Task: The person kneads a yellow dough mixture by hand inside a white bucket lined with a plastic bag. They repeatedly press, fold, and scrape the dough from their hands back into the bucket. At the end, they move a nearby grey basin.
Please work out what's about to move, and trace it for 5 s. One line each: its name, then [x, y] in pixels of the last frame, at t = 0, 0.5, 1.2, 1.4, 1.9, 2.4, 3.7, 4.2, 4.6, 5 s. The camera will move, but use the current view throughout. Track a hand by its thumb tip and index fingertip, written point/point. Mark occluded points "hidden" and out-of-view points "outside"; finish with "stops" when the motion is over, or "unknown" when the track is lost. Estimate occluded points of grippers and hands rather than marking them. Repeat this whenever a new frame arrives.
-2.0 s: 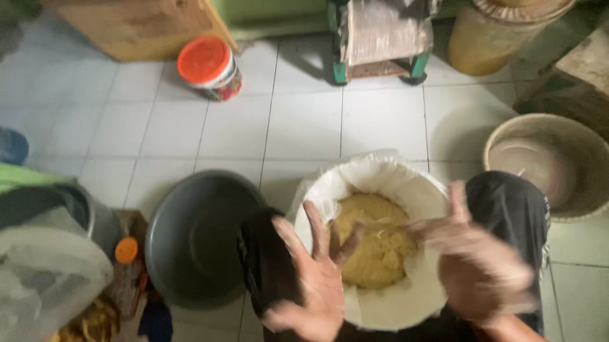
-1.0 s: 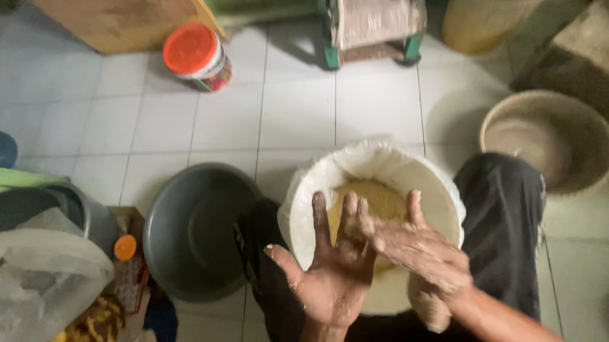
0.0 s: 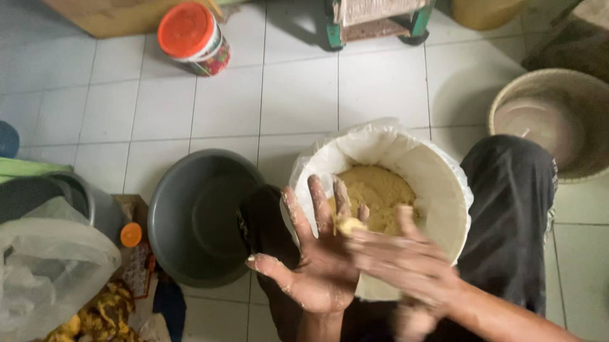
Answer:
grey plastic basin: [208, 218] [208, 218] [208, 218] [208, 218] [208, 218] [208, 218] [206, 216] [194, 206] [144, 210] [104, 253]
small lump of yellow dough: [350, 227] [344, 205] [370, 204] [380, 204] [377, 279] [383, 222] hidden hidden hidden hidden
left hand: [251, 261]/[288, 190] [261, 233]/[306, 179] [254, 243]/[305, 184] [253, 228]/[305, 175] [244, 229]/[289, 173] [247, 231]/[287, 170] [256, 274]/[249, 256] [227, 236]/[220, 224] [111, 259]/[108, 259] [76, 315]/[66, 323]
right hand: [397, 330]/[359, 265] [427, 238]/[379, 225] [402, 279]/[364, 239] [486, 265]/[408, 222] [450, 306]/[381, 274] [418, 327]/[379, 251] [364, 234]/[369, 219] [374, 234]/[373, 219] [369, 231]/[367, 215] [369, 228]/[374, 216]

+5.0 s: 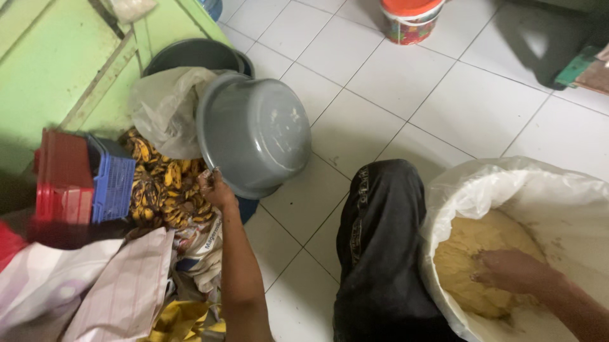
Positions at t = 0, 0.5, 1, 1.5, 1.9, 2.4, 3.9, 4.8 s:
grey plastic basin: [255, 135] [243, 150] [260, 158] [311, 148] [281, 147] [281, 148] [265, 147] [264, 145]
left hand: [214, 164]/[206, 165] [204, 193]/[199, 197] [244, 215]/[239, 215] [299, 204]/[296, 198] [282, 200]/[277, 196] [283, 197]/[278, 195] [261, 195]/[253, 192] [259, 189]/[255, 186]
right hand: [475, 278]/[484, 271] [476, 275]/[476, 257] [476, 276]/[477, 258] [479, 273]/[488, 261] [476, 274]/[476, 257] [474, 275]/[476, 259] [478, 274]/[481, 258] [477, 273]/[481, 259]

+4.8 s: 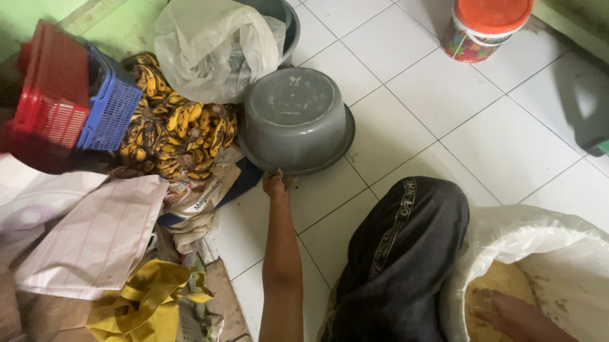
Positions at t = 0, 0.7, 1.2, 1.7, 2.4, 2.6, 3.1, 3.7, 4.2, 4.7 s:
grey plastic basin: [295, 121] [315, 85] [317, 90] [337, 83] [338, 87] [336, 90] [321, 98] [317, 94] [312, 85] [306, 82]
left hand: [279, 165]/[274, 160] [276, 105]/[275, 101] [268, 105]/[265, 98] [306, 101]/[301, 96] [313, 104]/[300, 99] [305, 105]/[299, 97] [274, 103]/[272, 105] [272, 103]/[273, 100] [260, 98]/[267, 97] [260, 108]/[265, 107]
right hand: [476, 309]/[479, 295] [476, 312]/[480, 299] [477, 311]/[483, 297] [486, 307]/[485, 295] [478, 279]/[485, 270] [512, 277]/[524, 272] [536, 279]/[553, 277] [434, 196]/[452, 177] [335, 131]/[338, 122] [316, 122]/[323, 119]

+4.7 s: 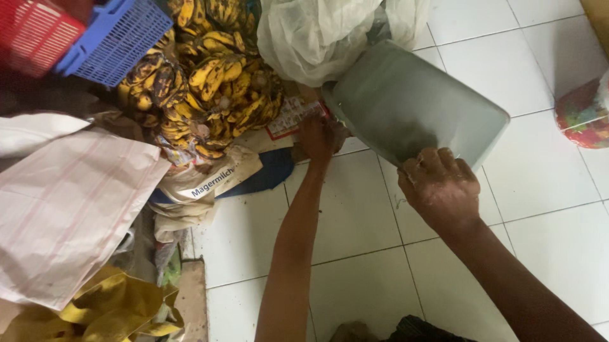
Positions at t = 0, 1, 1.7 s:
small bottle with orange cap: hidden [334, 112] [340, 130]
left hand: [326, 104]/[329, 102] [331, 116]/[324, 113] [337, 141]/[335, 132]

